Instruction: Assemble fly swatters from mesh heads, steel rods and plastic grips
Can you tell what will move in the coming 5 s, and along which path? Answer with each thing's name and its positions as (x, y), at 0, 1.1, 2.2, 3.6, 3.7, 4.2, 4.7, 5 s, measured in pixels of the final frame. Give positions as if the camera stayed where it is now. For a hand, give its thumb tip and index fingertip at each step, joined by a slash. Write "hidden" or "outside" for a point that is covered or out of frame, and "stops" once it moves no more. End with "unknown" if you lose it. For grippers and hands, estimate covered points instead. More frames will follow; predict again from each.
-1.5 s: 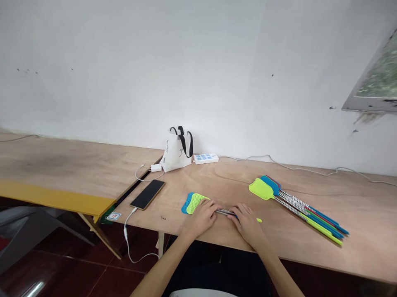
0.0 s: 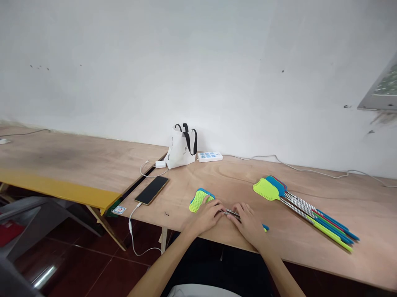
lime and blue fly swatter pair: (203, 201) (261, 192) (265, 192) (264, 196) (263, 196) (261, 199) (261, 199) (264, 196)
right hand: (231, 214)/(233, 215) (282, 208)/(279, 203) (288, 212)/(284, 207) (286, 212)/(283, 209) (285, 212)/(281, 208) (278, 211)/(272, 206) (278, 210)/(277, 211) (282, 209)/(281, 211)

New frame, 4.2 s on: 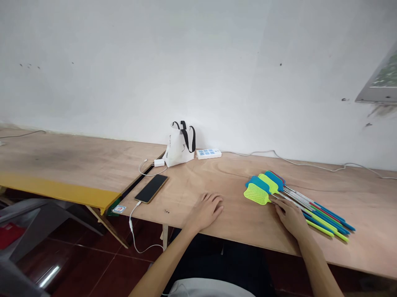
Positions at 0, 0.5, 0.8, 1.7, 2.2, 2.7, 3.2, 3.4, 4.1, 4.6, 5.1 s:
lime and blue fly swatter pair: (260, 194) (260, 194) (262, 191) (259, 190) (258, 191) (260, 190) (256, 205) (255, 209) (252, 200) (209, 188) (188, 176)
left hand: (223, 207)/(225, 203) (223, 207)/(225, 203) (223, 207)/(225, 203) (223, 207)/(224, 203) (223, 207)/(224, 203) (223, 207)/(225, 203) (223, 207)/(225, 203) (223, 207)/(225, 203) (224, 208)/(226, 203) (221, 195)/(229, 196) (198, 183)/(203, 186)
right hand: (277, 205)/(270, 201) (277, 204)/(276, 205) (280, 203)/(280, 205) (278, 201)/(277, 199) (276, 204)/(271, 198) (274, 204)/(272, 203) (269, 207)/(268, 210) (270, 213)/(271, 214) (263, 211)/(268, 217) (224, 200)/(221, 202) (214, 205)/(215, 207)

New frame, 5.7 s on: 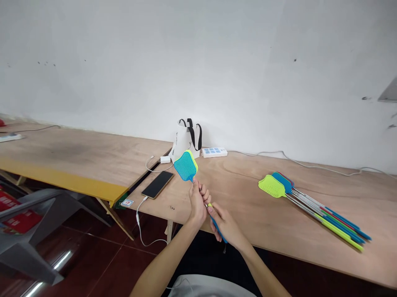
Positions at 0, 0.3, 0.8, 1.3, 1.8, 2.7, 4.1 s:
lime and blue fly swatter pair: (187, 168) (180, 165) (158, 165) (195, 169) (200, 168) (212, 230) (187, 179)
lime and blue grip pair: hidden hidden (224, 185) (228, 179) (231, 183) stops
left hand: (196, 175)/(199, 190) (188, 171)/(192, 185) (167, 167)/(172, 177) (203, 178)/(204, 181) (213, 183)/(214, 188) (210, 235)/(200, 238) (223, 201)/(221, 188)
right hand: (208, 206)/(209, 217) (208, 212)/(208, 222) (223, 186)/(220, 190) (226, 183)/(224, 174) (210, 193)/(207, 186) (235, 233)/(232, 241) (255, 188)/(252, 180)

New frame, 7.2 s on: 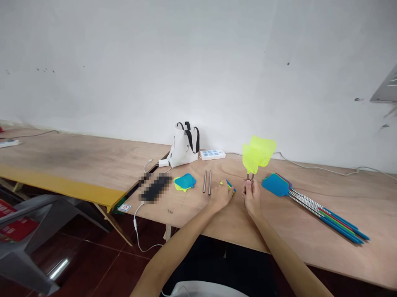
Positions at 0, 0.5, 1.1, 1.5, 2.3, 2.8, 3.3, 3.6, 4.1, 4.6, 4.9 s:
pair of lime fly swatters: hidden (253, 158) (237, 168) (223, 201) (180, 180) (186, 180) (190, 179) (185, 183) stops
pair of blue fly swatters: (277, 186) (277, 186) (277, 186) (277, 186) (277, 186) (277, 186) (277, 186) (277, 186) (274, 188) (271, 174) (272, 149)
lime and blue grip pair: (230, 186) (235, 184) (238, 185) stops
pair of steel rods: (207, 182) (207, 182) (207, 182) (207, 182) (207, 182) (207, 182) (207, 182) (205, 174) (204, 174) (208, 181) (208, 181)
pair of lime grips: (224, 184) (232, 182) (234, 186) stops
pair of steel rods: hidden hidden hidden hidden (278, 214) (238, 192) (212, 183) (209, 175) (207, 173) (213, 180) (213, 180)
left hand: (232, 188)/(227, 184) (240, 191)/(237, 184) (233, 171)/(230, 158) (218, 203)/(208, 205) (186, 190)/(186, 195) unknown

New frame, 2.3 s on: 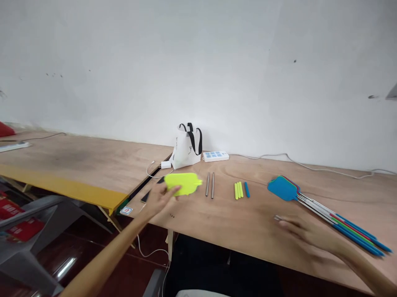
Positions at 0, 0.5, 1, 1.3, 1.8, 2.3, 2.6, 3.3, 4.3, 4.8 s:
pair of lime fly swatters: (183, 183) (189, 182) (194, 181) (188, 185) stops
pair of blue fly swatters: (284, 189) (284, 189) (284, 189) (284, 189) (283, 191) (280, 177) (283, 151) (262, 164) (230, 179) (194, 177)
pair of steel rods: (210, 185) (210, 185) (210, 185) (210, 177) (208, 177) (212, 185) stops
pair of steel rods: (292, 224) (247, 199) (216, 186) (214, 177) (211, 176) (219, 184) stops
right hand: (278, 226)/(277, 227) (234, 183)/(231, 178) (218, 178)/(218, 174) (238, 188)/(237, 178) (306, 209)/(309, 208) (293, 197)/(290, 196) (272, 171)/(267, 174) (258, 173)/(260, 179) (233, 198)/(239, 206) (234, 193)/(234, 198)

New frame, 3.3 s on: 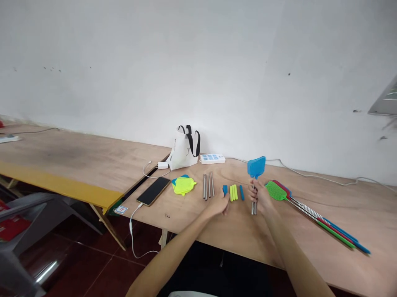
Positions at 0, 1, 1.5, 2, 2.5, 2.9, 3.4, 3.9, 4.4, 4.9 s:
pair of blue fly swatters: (256, 167) (225, 180) (191, 178) (193, 179) (192, 179) (187, 180) stops
red and green fly swatter pair: (277, 191) (277, 191) (277, 191) (277, 191) (278, 191) (277, 190) (272, 158) (248, 160) (252, 154) (231, 173)
pair of steel rods: hidden hidden (253, 218) (219, 186) (215, 186) stops
red and green grip pair: hidden hidden hidden hidden hidden hidden hidden hidden (216, 192) (226, 195)
left hand: (231, 196)/(230, 198) (221, 174)/(218, 177) (186, 172)/(184, 173) (191, 176)/(188, 172) (195, 182)/(190, 177) (195, 181)/(190, 175) (237, 197)/(240, 196) (241, 197)/(239, 208) (223, 193)/(222, 192) (221, 165)/(219, 160)
right hand: (252, 176)/(254, 183) (227, 200)/(233, 208) (229, 195)/(229, 200) (216, 178)/(216, 174) (277, 192)/(278, 188) (284, 198)/(286, 192) (264, 174)/(265, 181) (238, 167)/(239, 174) (246, 158)/(246, 166) (234, 189)/(233, 194)

